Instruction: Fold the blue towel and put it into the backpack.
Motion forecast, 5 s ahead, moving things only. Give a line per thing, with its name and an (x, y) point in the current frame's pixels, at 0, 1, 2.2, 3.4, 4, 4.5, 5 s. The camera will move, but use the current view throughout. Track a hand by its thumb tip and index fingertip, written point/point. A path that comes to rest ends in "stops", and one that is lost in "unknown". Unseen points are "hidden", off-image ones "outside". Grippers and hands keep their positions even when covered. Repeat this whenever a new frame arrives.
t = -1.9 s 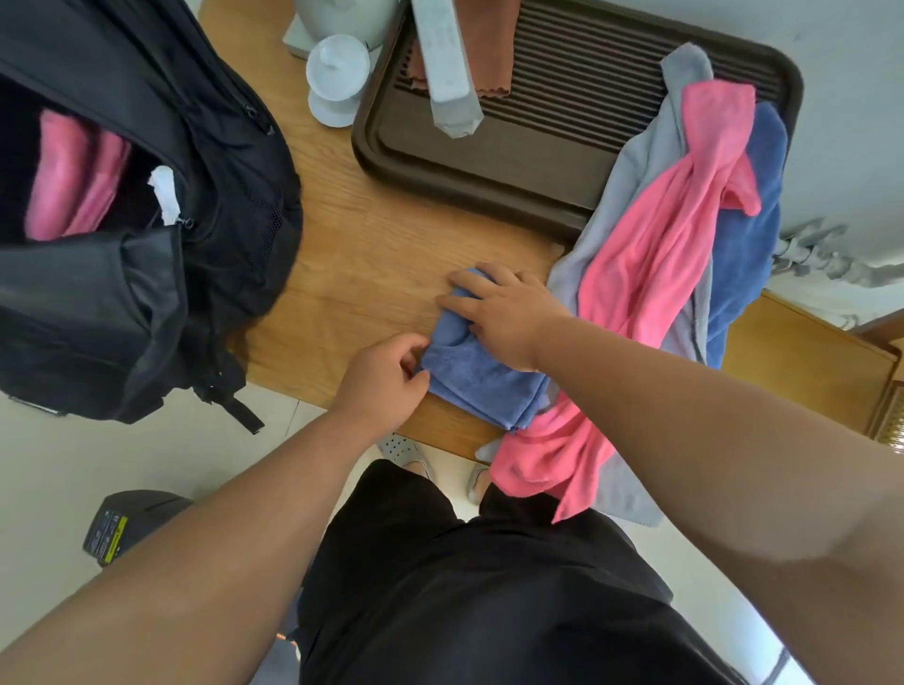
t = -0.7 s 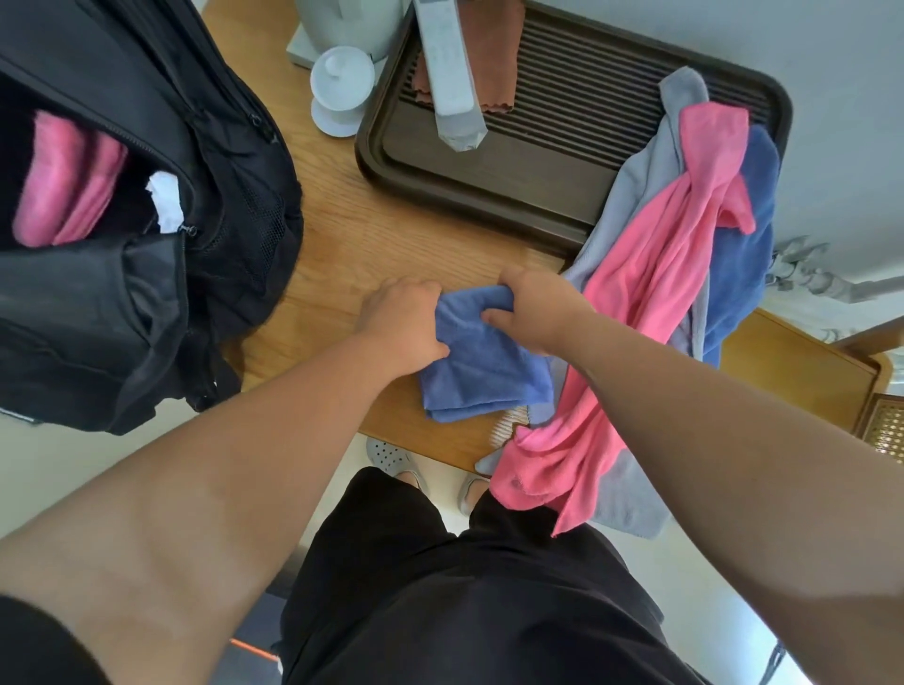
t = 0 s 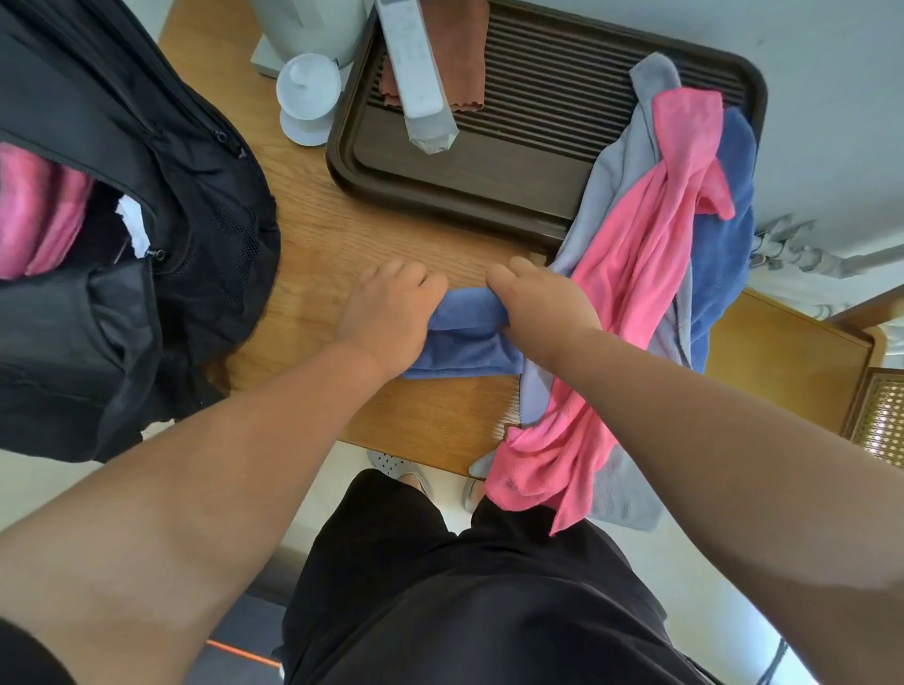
folded blue towel: (463, 333) (439, 373) (425, 312) outside (1, 213) (38, 223) (77, 230)
black backpack: (120, 233) (120, 233) (120, 233) (50, 215) (124, 214) (115, 218) (145, 221)
left hand: (417, 314)/(429, 305) (458, 442)/(441, 370) (410, 348)/(398, 325) outside outside outside outside
right hand: (518, 315)/(504, 291) (459, 362)/(453, 313) (463, 291)/(463, 245) outside outside (27, 254)/(46, 192) (80, 284)/(81, 208)

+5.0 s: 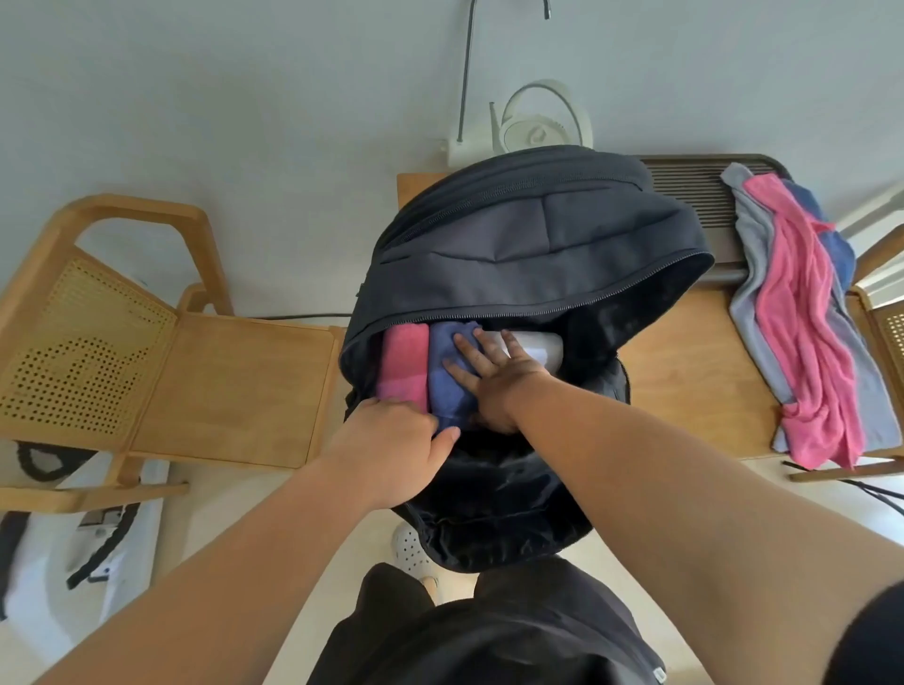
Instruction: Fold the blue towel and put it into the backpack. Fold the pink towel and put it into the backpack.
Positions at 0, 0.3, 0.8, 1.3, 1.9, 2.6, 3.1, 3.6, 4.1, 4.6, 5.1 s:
pink towel: (805, 318) (805, 318) (805, 318) (805, 318) (808, 320) (810, 317) outside outside outside (894, 378) (844, 416)
black backpack: (506, 346) (505, 349) (485, 359) (559, 335) stops
left hand: (456, 422)/(419, 443) (456, 421)/(425, 440) (635, 366)/(595, 370) (867, 379)/(830, 354) (824, 343)/(796, 323) (807, 288)/(818, 295) outside outside outside outside (832, 361)/(821, 373)
right hand: (471, 411)/(448, 355) (471, 412)/(446, 354) (653, 350)/(626, 339) (851, 383)/(835, 358) (851, 363)/(831, 353) (862, 303)/(838, 313) outside outside outside outside outside

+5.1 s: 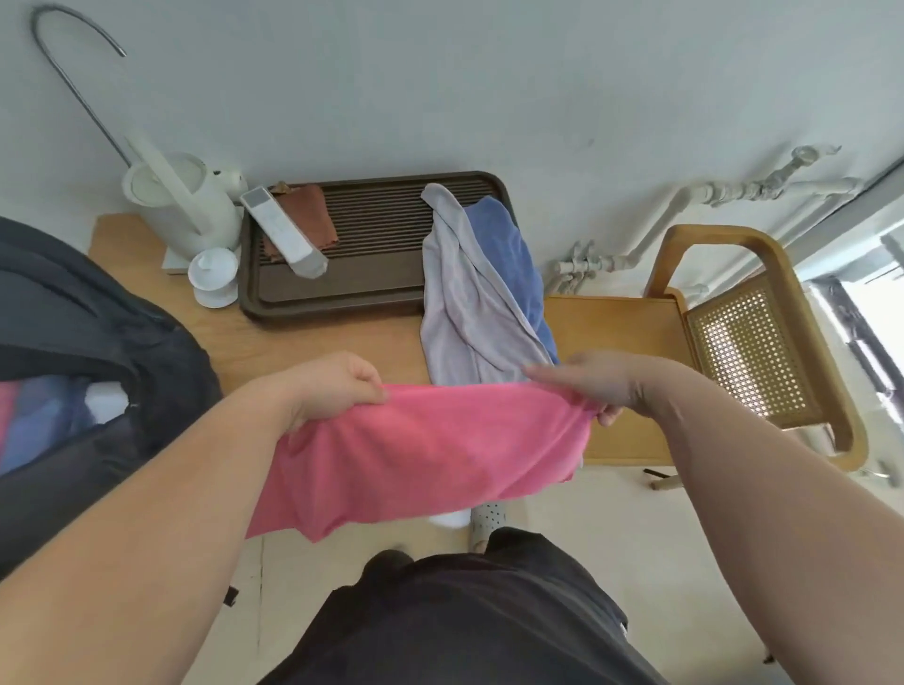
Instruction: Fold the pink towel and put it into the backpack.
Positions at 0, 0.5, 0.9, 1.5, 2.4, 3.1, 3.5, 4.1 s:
pink towel: (424, 452) (455, 399) (451, 358) (430, 363) (434, 371) (415, 369) (393, 353) (383, 358)
left hand: (390, 395)/(375, 410) (390, 337)/(389, 347) (384, 284)/(380, 290) (492, 442)/(470, 418) (461, 429)/(450, 437) (265, 421)/(265, 424) (263, 365)/(267, 376) (310, 362)/(303, 350)
right hand: (520, 374)/(556, 404) (529, 332)/(525, 322) (531, 266)/(524, 252) (547, 367)/(558, 370) (549, 376)/(558, 361) (386, 438)/(386, 414) (344, 406)/(355, 384) (272, 324)/(306, 341)

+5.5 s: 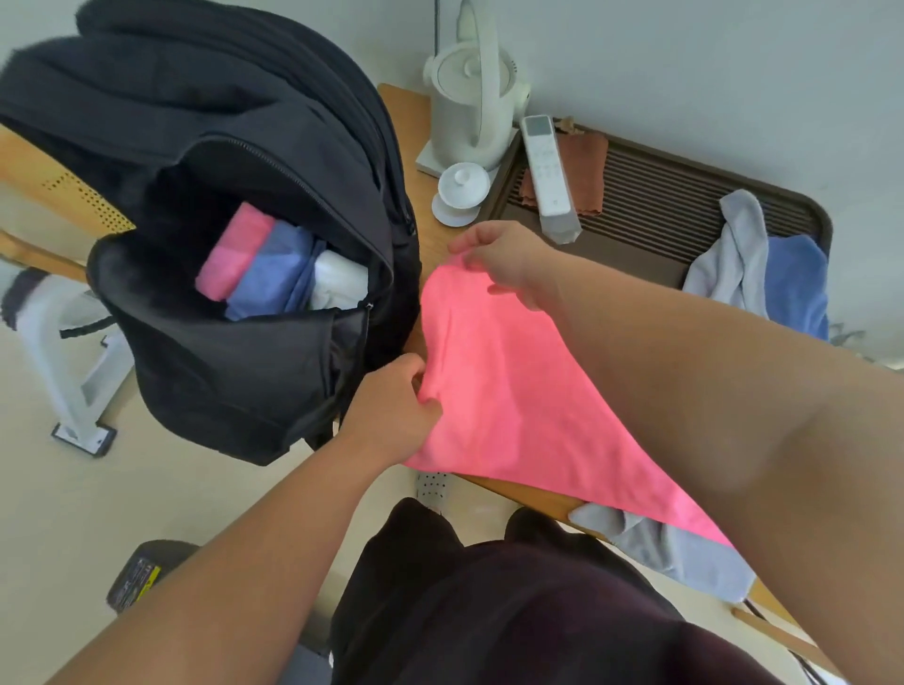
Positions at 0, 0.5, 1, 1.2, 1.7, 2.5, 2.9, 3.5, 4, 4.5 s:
pink towel: (523, 395) (614, 405) (634, 408) (635, 409) (626, 390) (545, 393) (543, 397) (546, 402) (547, 409) (540, 410)
left hand: (428, 400)/(418, 394) (543, 433)/(541, 420) (613, 454)/(605, 438) (551, 403)/(538, 401) (498, 449)/(491, 453) (414, 418)/(399, 396) (516, 463)/(494, 447) (476, 481)/(493, 459) (477, 478)/(486, 483) (486, 470)/(484, 478)
right hand: (471, 266)/(453, 254) (585, 283)/(571, 286) (632, 321)/(632, 321) (601, 332)/(599, 316) (511, 355)/(506, 324) (458, 346)/(466, 304) (584, 412)/(599, 416) (646, 517)/(676, 507) (669, 522)/(664, 527) (518, 366)/(541, 344)

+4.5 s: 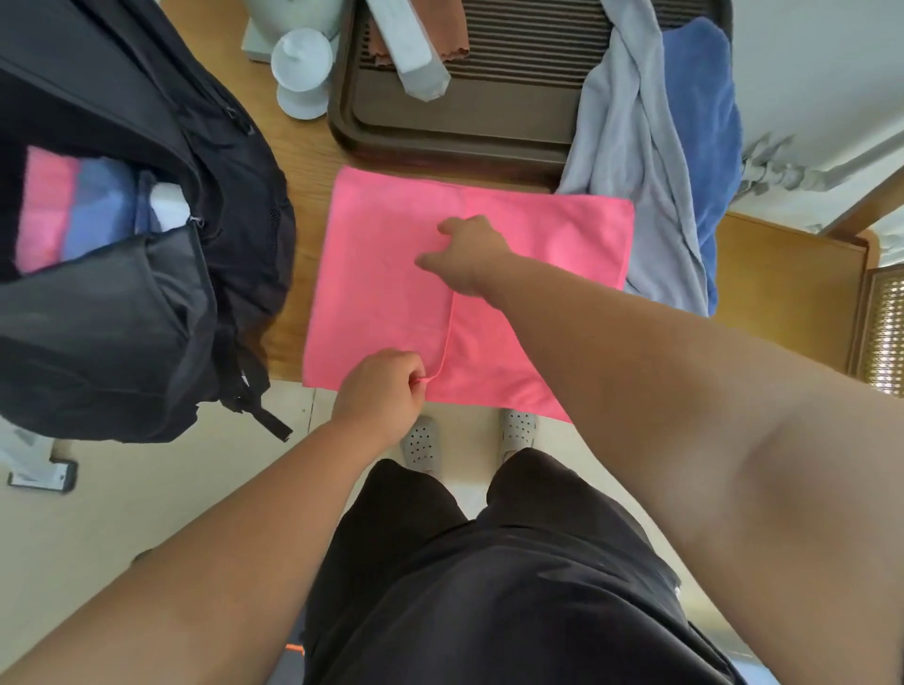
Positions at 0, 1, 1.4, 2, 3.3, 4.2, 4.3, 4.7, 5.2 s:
pink towel: (459, 299) (499, 287) (498, 297) (528, 295) (514, 308) (522, 283) (522, 258) (516, 273) (511, 287)
left hand: (416, 378)/(416, 386) (489, 381)/(478, 379) (542, 390)/(538, 396) (609, 402)/(602, 400) (453, 209)/(456, 197) (429, 159)/(445, 159) (422, 130)/(444, 130) (413, 224)/(424, 233) (386, 305)/(393, 313)
right hand: (418, 257)/(443, 228) (567, 191)/(551, 203) (583, 243)/(579, 226) (638, 241)/(627, 233) (610, 204)/(598, 208) (656, 174)/(632, 184) (666, 150)/(641, 158) (627, 262)/(618, 256) (594, 338)/(582, 335)

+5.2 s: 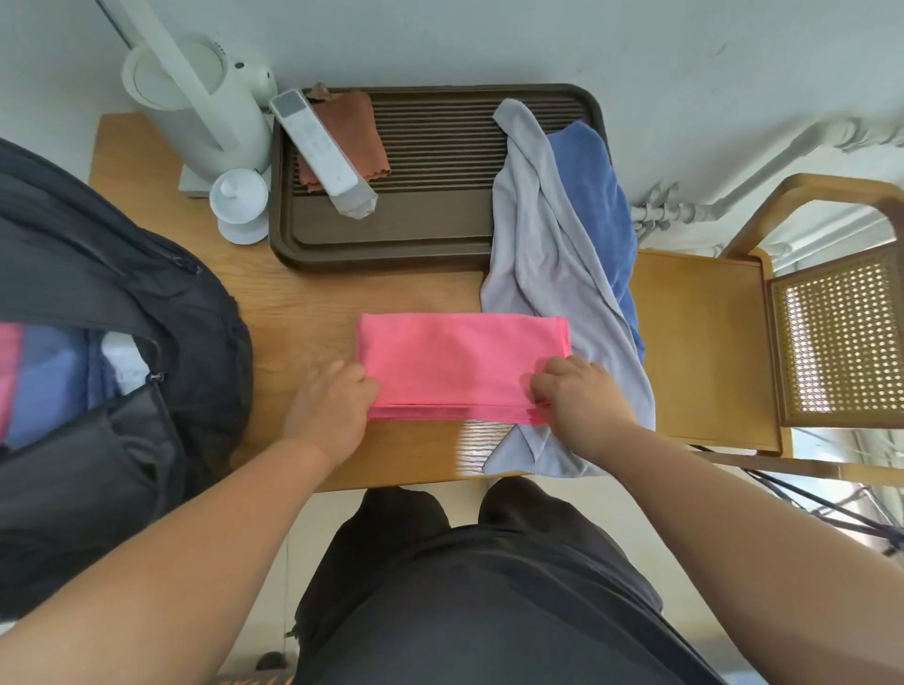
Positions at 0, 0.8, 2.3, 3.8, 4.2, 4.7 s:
pink towel: (463, 367) (445, 372) (419, 381) (460, 368) (455, 370) (447, 377)
left hand: (350, 406)/(358, 412) (406, 370)/(388, 328) (332, 381)/(335, 368) (488, 392)/(425, 326) (495, 403)/(427, 331) (430, 400)/(412, 404)
right hand: (546, 401)/(535, 400) (455, 369)/(465, 328) (389, 415)/(413, 351) (476, 381)/(469, 337) (477, 390)/(467, 330) (458, 342)/(455, 328)

